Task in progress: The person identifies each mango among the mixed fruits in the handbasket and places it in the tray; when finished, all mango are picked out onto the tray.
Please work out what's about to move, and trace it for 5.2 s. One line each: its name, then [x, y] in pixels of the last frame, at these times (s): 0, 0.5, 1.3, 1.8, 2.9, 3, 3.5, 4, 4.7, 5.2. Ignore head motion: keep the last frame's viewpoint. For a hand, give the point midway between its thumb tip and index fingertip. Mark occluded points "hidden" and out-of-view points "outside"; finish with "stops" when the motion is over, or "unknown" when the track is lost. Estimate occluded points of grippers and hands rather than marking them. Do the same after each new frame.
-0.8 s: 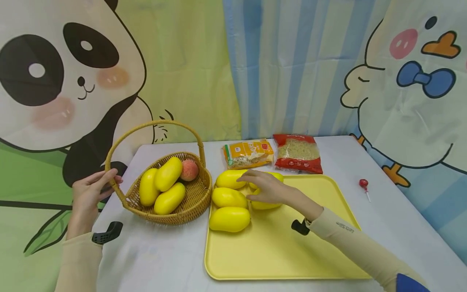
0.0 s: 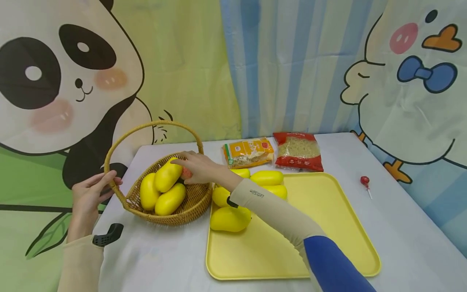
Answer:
yellow mango: [169, 174] [168, 175] [167, 176] [166, 179] [190, 180] [197, 180] [230, 182] [252, 194] [269, 209] [271, 216]
right hand: [175, 173] [162, 178] [159, 177] [158, 182] [184, 182] [191, 182] [222, 185] [246, 196] [262, 211] [264, 219]

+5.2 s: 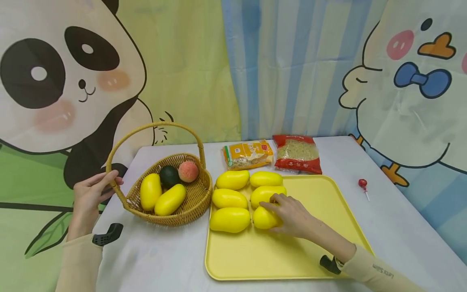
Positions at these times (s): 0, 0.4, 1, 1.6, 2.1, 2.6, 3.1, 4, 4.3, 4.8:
yellow mango: [170, 200] [170, 200] [170, 200] [170, 200] [170, 200] [169, 201] [169, 203] [168, 204] [167, 200] [183, 192]
right hand: [263, 219] [262, 221] [252, 211] [194, 193] [169, 195] [163, 203] [163, 207] [165, 207] [163, 202] [178, 194]

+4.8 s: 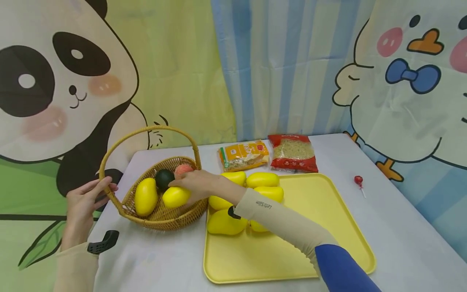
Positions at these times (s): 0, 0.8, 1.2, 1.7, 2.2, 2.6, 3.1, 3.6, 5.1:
yellow mango: [179, 195] [235, 178] [267, 172] [290, 174] [295, 178] stops
right hand: [174, 198] [230, 179] [262, 174] [287, 176] [291, 179] [290, 182] [290, 182] [284, 178] [160, 193]

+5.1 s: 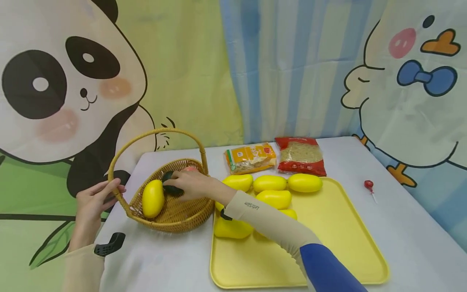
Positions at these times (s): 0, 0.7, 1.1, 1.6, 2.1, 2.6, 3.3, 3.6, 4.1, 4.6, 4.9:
yellow mango: [153, 199] [152, 199] [157, 203] [159, 208] [164, 211] [168, 212] [181, 194] [209, 183] [253, 180] [289, 189] [303, 192]
right hand: [167, 195] [143, 206] [147, 211] [153, 216] [158, 216] [166, 216] [176, 198] [204, 186] [247, 182] [284, 190] [299, 194]

